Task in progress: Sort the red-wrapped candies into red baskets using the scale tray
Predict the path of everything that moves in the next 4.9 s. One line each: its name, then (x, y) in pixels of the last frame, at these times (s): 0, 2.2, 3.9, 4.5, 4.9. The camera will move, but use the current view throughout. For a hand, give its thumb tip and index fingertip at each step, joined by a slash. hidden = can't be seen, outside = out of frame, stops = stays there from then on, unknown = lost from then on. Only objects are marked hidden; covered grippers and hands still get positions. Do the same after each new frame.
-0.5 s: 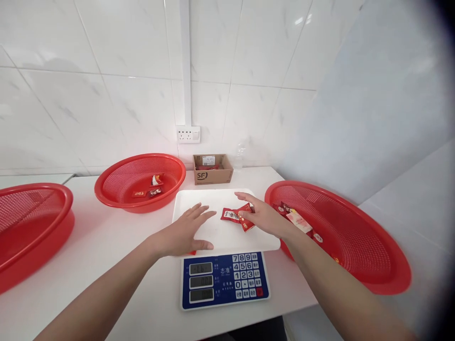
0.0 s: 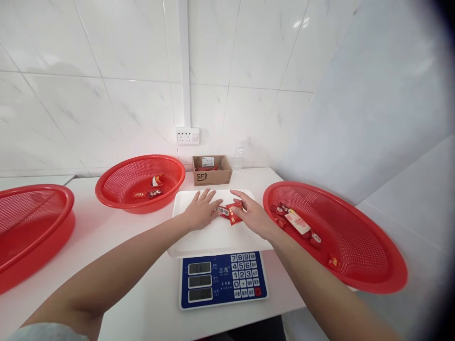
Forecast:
red candy packet with white rectangular label: (223, 211) (214, 203) (214, 203) (214, 203) (206, 203)
red candy packet with gold lettering: (235, 214) (220, 217) (220, 217) (219, 218) (215, 218)
red candy packet with round white logo: hidden (318, 249) (308, 214) (227, 199) (221, 199)
pale pink packet: (297, 222) (305, 214) (302, 229) stops
right hand: (233, 206)/(230, 190) (307, 216)/(298, 211) (303, 213)/(307, 220) (218, 218)/(215, 202) (197, 219)/(202, 204)

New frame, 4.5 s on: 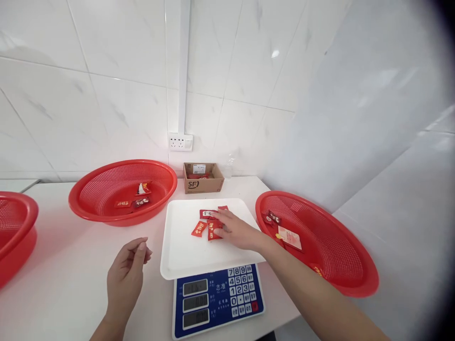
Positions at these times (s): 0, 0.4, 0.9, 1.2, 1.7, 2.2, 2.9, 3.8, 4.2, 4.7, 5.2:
red candy packet with white rectangular label: (207, 214) (201, 214) (199, 227) (199, 227) (201, 227) (203, 228) hidden (206, 229) (206, 229) (206, 229) hidden
red candy packet with gold lettering: (199, 228) (197, 231) (207, 241) (207, 241) (206, 241) (204, 247) hidden (205, 241) (205, 241) (205, 241) (208, 246)
red candy packet with gold lettering: (214, 230) (210, 230) (219, 237) (219, 237) (219, 237) (219, 237) (217, 241) (224, 230) (224, 230) (224, 230) hidden
red candy packet with round white logo: (223, 209) (217, 210) (211, 219) (211, 219) (211, 219) (211, 219) (219, 223) (219, 212) (224, 204) (228, 220) (224, 219)
left hand: (144, 243)/(145, 241) (145, 244)/(147, 242) (145, 244)/(147, 243) (149, 242)/(148, 240) (213, 244)/(216, 235) (210, 251)/(211, 249) (227, 259)/(222, 236) (225, 209)/(223, 203) (230, 208)/(228, 203) (240, 229)/(236, 217) (232, 226)/(230, 213)
right hand: (215, 230)/(210, 213) (193, 232)/(196, 215) (230, 238)/(218, 224) (279, 248)/(273, 234) (285, 253)/(279, 244) stops

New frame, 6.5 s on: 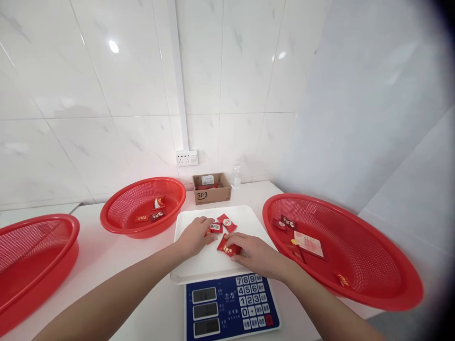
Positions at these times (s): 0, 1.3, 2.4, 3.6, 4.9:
red candy packet with white rectangular label: (215, 227) hidden hidden (225, 227) (225, 229)
red candy packet with gold lettering: (208, 232) hidden hidden hidden (218, 221)
red candy packet with gold lettering: (228, 247) (218, 233) (214, 245) hidden (203, 226)
red candy packet with round white logo: (227, 223) (226, 221) hidden (222, 243) (208, 234)
left hand: (214, 236)/(216, 223) (226, 235)/(221, 216) (221, 247)/(218, 213) (223, 256)/(230, 242) (173, 257)/(173, 236)
right hand: (234, 256)/(224, 252) (221, 239)/(214, 222) (222, 238)/(215, 232) (293, 263)/(288, 250) (294, 263)/(291, 253)

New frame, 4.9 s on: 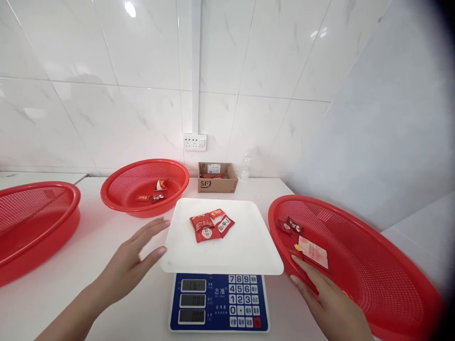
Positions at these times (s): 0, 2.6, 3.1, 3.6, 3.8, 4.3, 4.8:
red candy packet with gold lettering: (200, 223) (200, 223) (200, 223) (200, 223) (204, 216) (201, 221) (123, 225)
red plastic basket: (30, 225) (91, 264) (111, 232) (132, 199) stops
left hand: (163, 245)/(168, 222) (92, 204)/(89, 201) unknown

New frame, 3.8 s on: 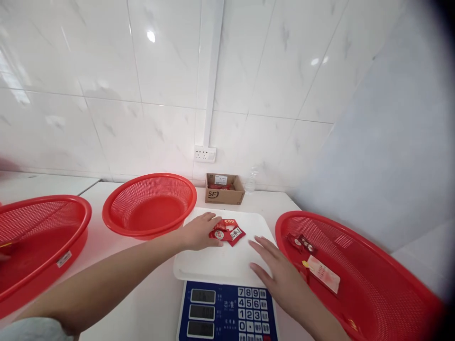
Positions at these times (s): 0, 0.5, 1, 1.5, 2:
red candy packet with gold lettering: (230, 224) (225, 225) (228, 227) (225, 231) (220, 235)
red candy packet with gold lettering: (218, 225) (217, 229) (155, 225) stops
red candy packet with round white logo: (219, 234) (220, 236) (219, 236) (215, 223) (167, 221)
left hand: (222, 244)/(222, 220) (220, 226)/(222, 223) (211, 227)/(210, 221) (210, 223)/(211, 222) (228, 240)/(227, 233)
right hand: (254, 260)/(249, 241) (231, 241)/(225, 223) (234, 243)/(226, 225) (238, 244)/(233, 230) (229, 240)/(224, 235)

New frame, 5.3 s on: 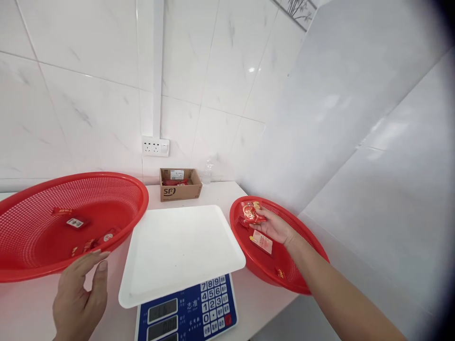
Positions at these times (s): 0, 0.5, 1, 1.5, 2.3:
large red packet with gold heart: (251, 212) (194, 235) (197, 243) (198, 239) (180, 241)
left hand: (106, 264)/(106, 255) (180, 247)/(185, 244) (193, 240)/(189, 244) (194, 235)/(194, 238) (186, 257)/(191, 240)
right hand: (253, 210)/(249, 211) (199, 233)/(193, 224) (204, 233)/(198, 239) (206, 236)/(200, 233) (240, 229)/(237, 217)

